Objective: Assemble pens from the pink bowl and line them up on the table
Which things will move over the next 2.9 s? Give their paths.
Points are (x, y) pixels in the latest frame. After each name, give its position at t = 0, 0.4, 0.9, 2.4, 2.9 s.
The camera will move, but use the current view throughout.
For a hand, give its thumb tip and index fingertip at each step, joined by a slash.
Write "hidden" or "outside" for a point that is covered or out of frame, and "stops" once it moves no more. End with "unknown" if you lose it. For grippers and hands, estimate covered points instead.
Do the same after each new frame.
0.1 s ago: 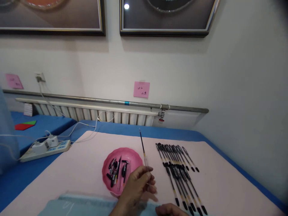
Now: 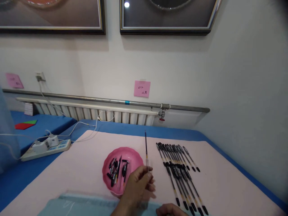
clear pen barrel with black refill: (147, 160) (145, 167) (143, 167) (142, 170) (143, 170)
left hand: (152, 170)/(152, 168) (150, 170)/(150, 167) (146, 168)/(146, 164) (151, 173)/(147, 171) (152, 173)/(148, 172)

